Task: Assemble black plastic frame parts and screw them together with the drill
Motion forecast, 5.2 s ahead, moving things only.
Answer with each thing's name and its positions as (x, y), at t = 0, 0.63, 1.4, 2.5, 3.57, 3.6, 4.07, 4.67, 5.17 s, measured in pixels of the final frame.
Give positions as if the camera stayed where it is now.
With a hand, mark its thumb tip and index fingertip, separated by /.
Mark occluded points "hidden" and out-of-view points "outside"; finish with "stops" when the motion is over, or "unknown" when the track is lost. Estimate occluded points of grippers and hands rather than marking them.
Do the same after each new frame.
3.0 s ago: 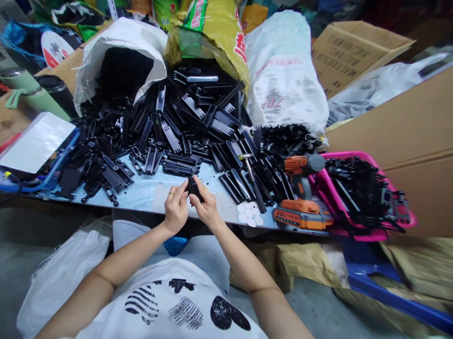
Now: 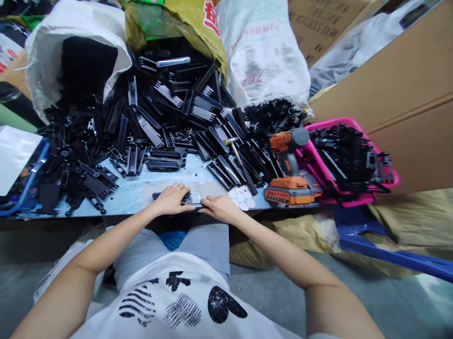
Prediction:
black plastic channel arm: (172, 197) (170, 197) (176, 194) (175, 196) (176, 197) (176, 197) (184, 198) (189, 229) (170, 177)
black plastic hinged plate: (200, 205) (196, 200) (205, 200) (198, 202) (207, 201) (207, 201) (200, 204) (194, 234) hidden
left hand: (194, 208)/(190, 193) (193, 209)/(189, 195) (135, 147)/(130, 151) (160, 191)/(159, 190) unknown
right hand: (200, 210)/(205, 205) (199, 204)/(202, 198) (191, 168)/(191, 163) (192, 190)/(192, 191) (159, 204)/(154, 194) (160, 204)/(155, 194) (199, 206)/(213, 203) (172, 190)/(164, 177) (169, 142)/(173, 138)

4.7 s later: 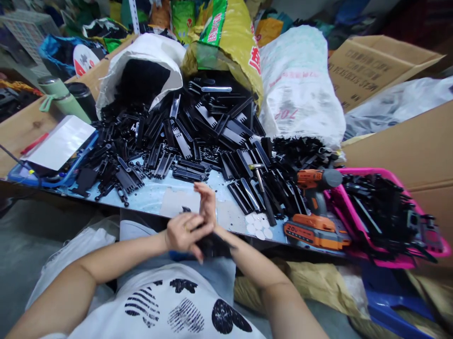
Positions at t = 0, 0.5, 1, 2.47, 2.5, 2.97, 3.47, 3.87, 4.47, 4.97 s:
black plastic channel arm: (207, 243) (189, 188) stops
black plastic channel arm: hidden (200, 154) (200, 206) (191, 193) (190, 195) (201, 209) (200, 205) (187, 203) (183, 205) (183, 204)
black plastic hinged plate: hidden hidden hidden hidden hidden hidden (283, 134) (228, 198) (211, 215) (213, 210)
left hand: (199, 255)/(209, 226) (160, 159)/(154, 154) (154, 159)/(146, 160) (187, 196)/(189, 187) (185, 196)/(186, 187) (190, 210)/(199, 200) (202, 206)/(209, 201) (192, 205)/(194, 200) (204, 224)/(201, 204) (205, 218)/(202, 204)
right hand: (201, 201)/(194, 187) (199, 155)/(202, 152) (198, 208)/(198, 196) (196, 200)/(196, 183) (197, 198)/(196, 182) (284, 138)/(287, 138) (284, 132)/(276, 135) (225, 206)/(224, 198) (208, 220)/(213, 217) (209, 215)/(213, 211)

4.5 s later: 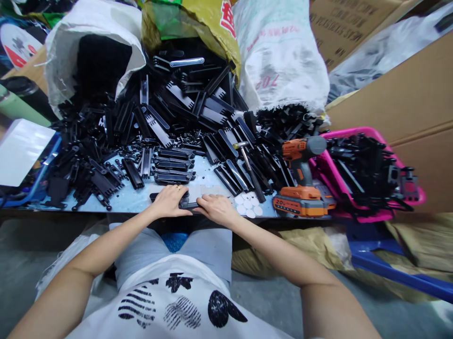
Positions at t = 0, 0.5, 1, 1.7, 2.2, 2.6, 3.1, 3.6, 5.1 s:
black plastic channel arm: (170, 198) (170, 196) (180, 195) (180, 195) (179, 195) stops
black plastic hinged plate: (195, 205) (195, 200) (199, 204) (199, 204) (199, 204) (198, 206) (208, 212) (208, 212) (202, 200)
left hand: (192, 214)/(188, 193) (193, 208)/(189, 194) (138, 148)/(140, 146) (135, 150)/(137, 147) (153, 182)/(158, 179) (155, 191)/(164, 192) (166, 204)/(162, 199) unknown
right hand: (195, 209)/(201, 205) (196, 204)/(201, 199) (197, 190)/(199, 187) (185, 140)/(184, 138) (199, 193)/(199, 195) (198, 195)/(197, 198) (164, 203)/(158, 192) (164, 199)/(159, 190) (202, 206)/(194, 196)

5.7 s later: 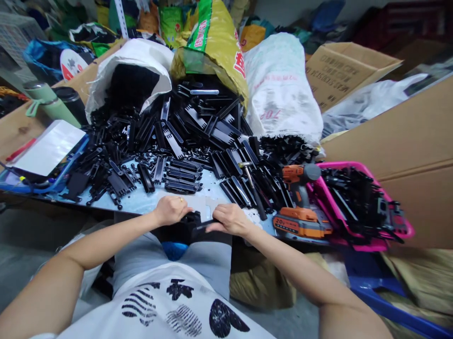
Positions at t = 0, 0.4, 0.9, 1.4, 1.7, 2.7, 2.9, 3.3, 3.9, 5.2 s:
black plastic channel arm: (190, 218) (204, 269) (183, 198) (179, 191) (176, 188) stops
black plastic hinged plate: (207, 224) (214, 288) hidden hidden hidden hidden hidden hidden hidden hidden
black plastic channel arm: hidden hidden hidden (176, 154) (179, 158) (195, 195) (200, 195) (194, 197) (184, 205) (195, 200)
short black plastic strut: hidden hidden hidden hidden hidden hidden hidden (143, 169) (159, 192) (185, 199)
left hand: (191, 211)/(183, 215) (189, 282)/(211, 253) (194, 209)/(193, 190) (189, 196)/(186, 178) (184, 189)/(183, 174) (145, 159)/(143, 157) (132, 158)/(131, 154) (142, 164)/(143, 158) (160, 195)/(165, 190) (183, 207)/(188, 195)
right hand: (208, 236)/(217, 227) (185, 231)/(182, 221) (207, 164)/(207, 164) (178, 161)/(181, 162) (183, 155)/(186, 155) (194, 198)/(196, 185) (199, 200)/(201, 187) (194, 200)/(196, 188) (182, 211)/(180, 201) (195, 208)/(193, 189)

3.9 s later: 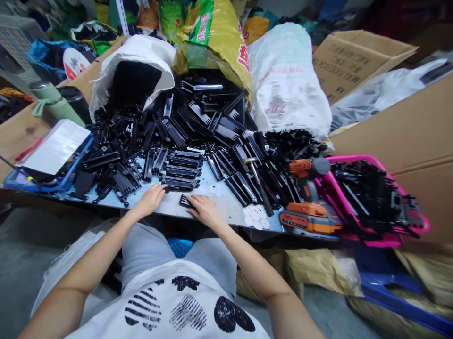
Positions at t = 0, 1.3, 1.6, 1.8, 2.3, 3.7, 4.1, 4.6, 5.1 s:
black plastic channel arm: (190, 202) (202, 198) (203, 197) (203, 196) (199, 197) (195, 209) (186, 200) (186, 201) (184, 203)
short black plastic strut: (165, 189) (191, 196) hidden hidden hidden hidden hidden hidden hidden
black plastic hinged plate: hidden hidden hidden hidden hidden (265, 149) (209, 202) (210, 218) (210, 215)
left hand: (166, 192)/(170, 188) (191, 203)/(195, 191) (194, 202)/(201, 190) (198, 198)/(203, 185) (193, 195)/(197, 186) (200, 206)/(204, 194) (209, 201)/(206, 199) (202, 207)/(205, 199) (207, 221)/(206, 201)
right hand: (189, 208)/(186, 198) (202, 204)/(200, 186) (205, 208)/(204, 186) (203, 205)/(207, 183) unknown

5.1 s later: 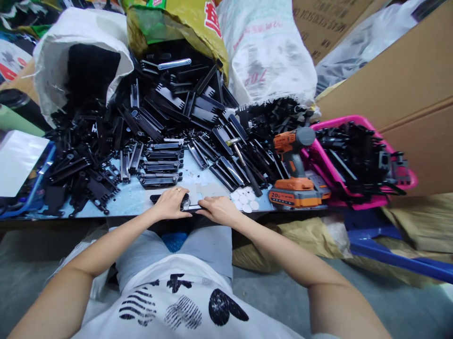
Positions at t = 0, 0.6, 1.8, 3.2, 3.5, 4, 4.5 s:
black plastic hinged plate: (197, 207) (195, 202) (205, 196) (207, 196) (205, 201) (205, 206) (205, 210)
left hand: (191, 215)/(188, 194) (187, 206)/(184, 195) (187, 137)/(191, 132) (177, 136)/(179, 130) (148, 187)/(156, 179) (152, 203)/(165, 197) (156, 211)/(156, 198)
right hand: (196, 212)/(202, 207) (195, 204)/(198, 201) (205, 128)/(207, 129) (189, 193)/(192, 194) (190, 199)/(188, 194) (190, 203)/(187, 198) (174, 210)/(168, 198)

